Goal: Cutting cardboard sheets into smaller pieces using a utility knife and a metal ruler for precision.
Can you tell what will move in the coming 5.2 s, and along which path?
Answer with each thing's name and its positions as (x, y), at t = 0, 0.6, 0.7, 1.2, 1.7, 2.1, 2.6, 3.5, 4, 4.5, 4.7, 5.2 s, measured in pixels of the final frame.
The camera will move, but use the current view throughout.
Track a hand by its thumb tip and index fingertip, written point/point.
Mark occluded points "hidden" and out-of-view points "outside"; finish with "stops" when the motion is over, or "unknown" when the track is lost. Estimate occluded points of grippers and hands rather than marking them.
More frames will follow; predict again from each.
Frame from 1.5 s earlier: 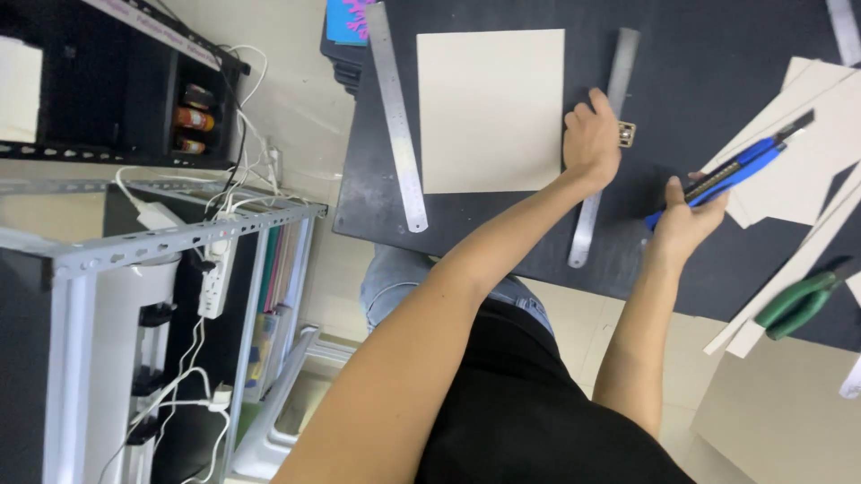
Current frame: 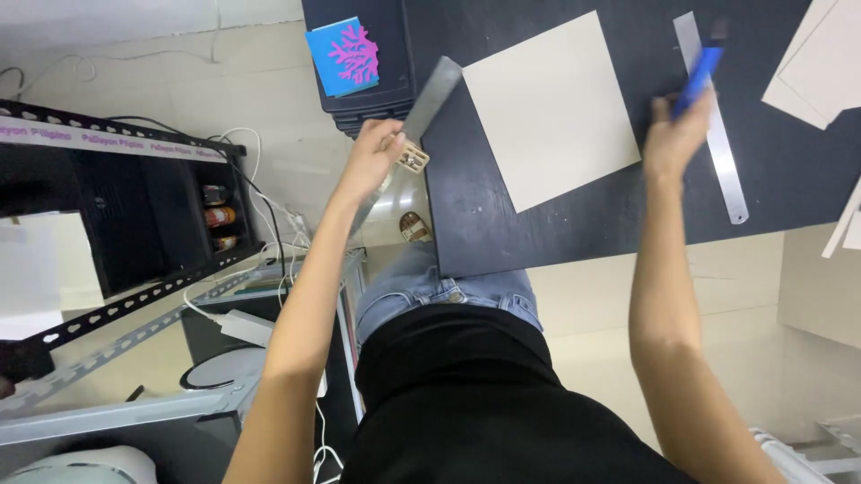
blue utility knife: (698, 78) (492, 132) (492, 130) (495, 113) (522, 139) (549, 139) (508, 202) (723, 139) (765, 140) (819, 154) (784, 161) (703, 174)
metal ruler with wooden stop: (401, 145) (368, 110) (371, 107) (369, 107) (366, 104) (383, 186) (385, 195) (398, 210) (532, 202) (527, 129) (519, 117) (519, 117)
plain metal ruler: (713, 121) (713, 121) (713, 121) (713, 121) (713, 121) (713, 121) (713, 121) (713, 121) (709, 103) (739, 101) (751, 100) (662, 119)
large cardboard sheet: (552, 112) (475, 134) (477, 132) (477, 137) (474, 133) (475, 133) (477, 133) (491, 137) (604, 111) (616, 120) stops
left hand: (404, 136)/(407, 127) (425, 95)/(406, 62) (426, 93)/(409, 57) (429, 97)/(395, 65) (428, 95)/(395, 63) (438, 174)/(409, 132) (438, 183)/(410, 147) (461, 188)/(435, 158) (586, 175)/(542, 126) (525, 101)/(519, 78) (532, 113)/(534, 71) (629, 146)/(620, 95)
right hand: (658, 101)/(688, 86) (490, 158)/(539, 126) (488, 159)/(538, 126) (498, 148)/(510, 103) (519, 156)/(535, 109) (540, 143)/(577, 116) (509, 235)/(515, 197) (658, 170)/(693, 176) (700, 176)/(741, 171) (754, 177)/(779, 177) (753, 181)/(767, 181) (682, 203)/(694, 188)

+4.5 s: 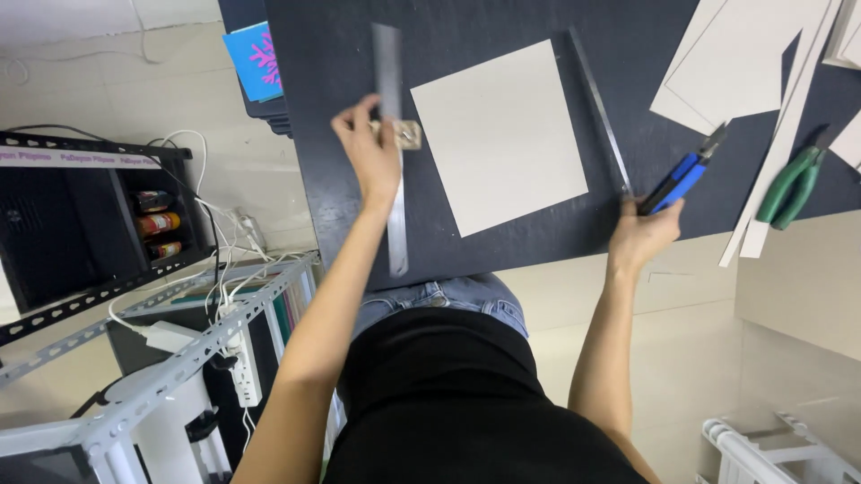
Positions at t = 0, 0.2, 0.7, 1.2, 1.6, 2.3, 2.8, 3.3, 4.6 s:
blue utility knife: (682, 175) (642, 184) (559, 198) (539, 206) (537, 205) (546, 200) (546, 201) (506, 90) (555, 222)
plain metal ruler: (601, 121) (600, 124) (505, 147) (501, 150) (506, 144) (514, 122) (515, 123) (504, 130) (513, 150)
left hand: (390, 121)/(377, 100) (392, 135)/(381, 95) (499, 166)/(479, 116) (504, 209)/(487, 118) (518, 205)/(490, 112) (520, 208)/(494, 108) (518, 208)/(493, 108) (510, 203)/(492, 108) (512, 203)/(492, 110)
right hand: (628, 195)/(647, 197) (616, 203)/(627, 204) (539, 227)/(554, 211) (552, 244)/(547, 203) (557, 248)/(545, 201) (565, 246)/(547, 196) (568, 247)/(547, 195) (517, 122)/(513, 78) (576, 256)/(544, 203)

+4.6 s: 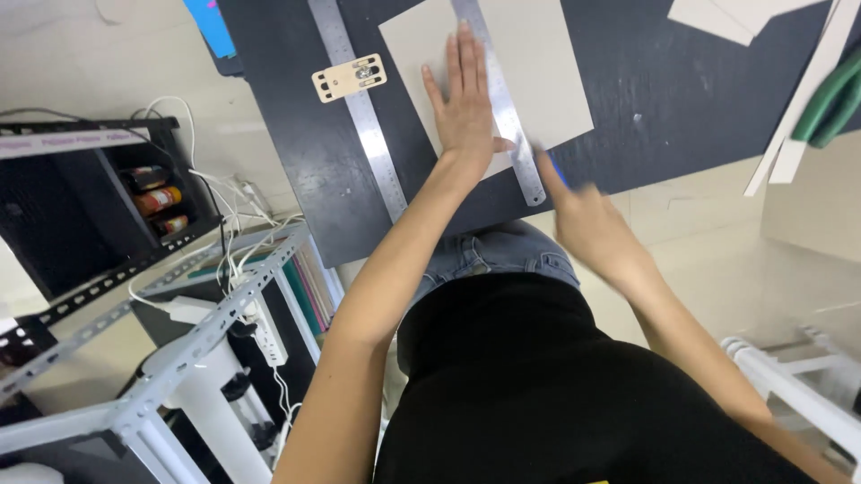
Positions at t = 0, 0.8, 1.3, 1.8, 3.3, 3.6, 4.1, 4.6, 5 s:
blue utility knife: (553, 168) (519, 62) (573, 141) (500, 12) outside outside outside (836, 53) (857, 99)
plain metal ruler: (496, 89) (500, 83) (505, 83) (508, 85) (717, 45) stops
large cardboard sheet: (486, 78) (486, 78) (486, 78) (486, 78) outside outside hidden hidden hidden
stack of cardboard pieces: (727, 16) (727, 16) (727, 16) (727, 16) (727, 16) outside outside outside (738, 26)
left hand: (508, 146)/(476, 38) (499, 144)/(477, 39) (510, 149)/(475, 39) (505, 147)/(476, 38) outside outside (682, 28)/outside (635, 3)/outside (670, 4)/outside
right hand: (578, 205)/(539, 147) (532, 113)/(501, 43) (586, 162)/(560, 115) (509, 62)/outside outside outside outside (792, 57)/(835, 40) (776, 82)/(855, 70)

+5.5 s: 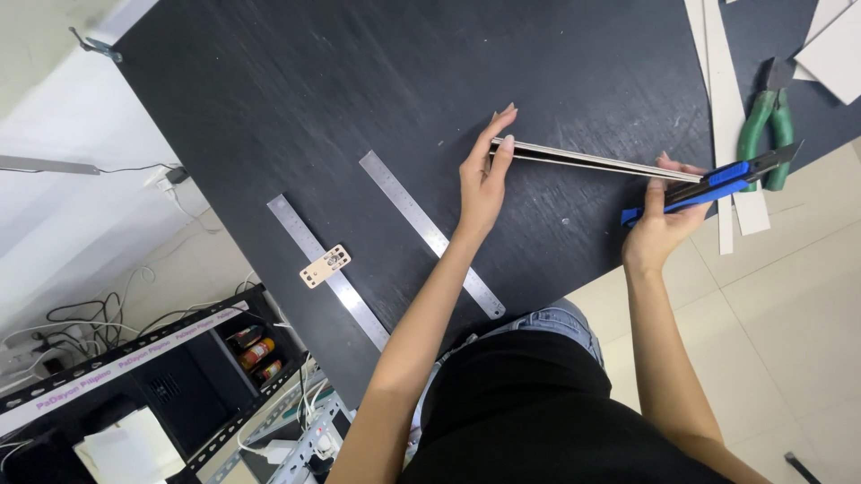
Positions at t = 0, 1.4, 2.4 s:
blue utility knife: (709, 186) (461, 305) (759, 240)
metal ruler with wooden stop: (334, 278) (344, 284) (453, 288)
plain metal ruler: (432, 234) (453, 259) (697, 171)
stack of cardboard pieces: (595, 161) (613, 37) (613, 37)
left hand: (509, 141)/(514, 115) (392, 316)/(349, 301) (470, 334)/(459, 317)
right hand: (658, 177)/(684, 171) (483, 302)/(483, 284) (708, 225)/(734, 227)

